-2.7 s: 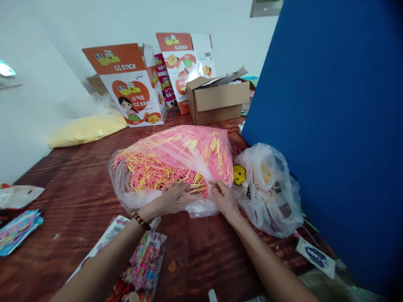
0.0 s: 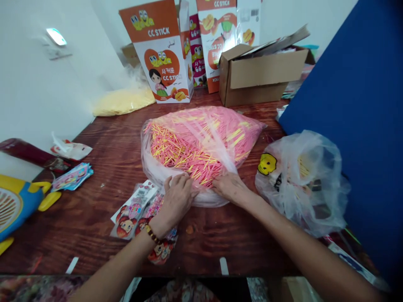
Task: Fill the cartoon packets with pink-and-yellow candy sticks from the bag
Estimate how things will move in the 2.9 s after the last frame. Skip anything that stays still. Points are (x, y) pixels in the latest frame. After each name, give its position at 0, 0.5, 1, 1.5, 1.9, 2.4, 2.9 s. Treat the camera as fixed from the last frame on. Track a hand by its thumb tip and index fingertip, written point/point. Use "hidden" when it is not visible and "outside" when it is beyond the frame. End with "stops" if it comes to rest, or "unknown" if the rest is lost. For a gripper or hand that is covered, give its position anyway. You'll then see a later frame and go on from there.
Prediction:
large clear bag of pink-and-yellow candy sticks: (197, 151) (191, 154) (188, 155) stops
left hand: (195, 190)/(194, 183) (187, 206)/(189, 206) (187, 209)/(190, 201) (151, 208)/(145, 202) (153, 207)/(151, 206) (156, 205)/(150, 204) (150, 209)/(149, 213)
right hand: (213, 186)/(215, 190) (196, 187)/(191, 182) (204, 187)/(199, 175) (198, 175)/(199, 176) (201, 175)/(200, 176) (202, 172)/(202, 174) (205, 172)/(201, 173)

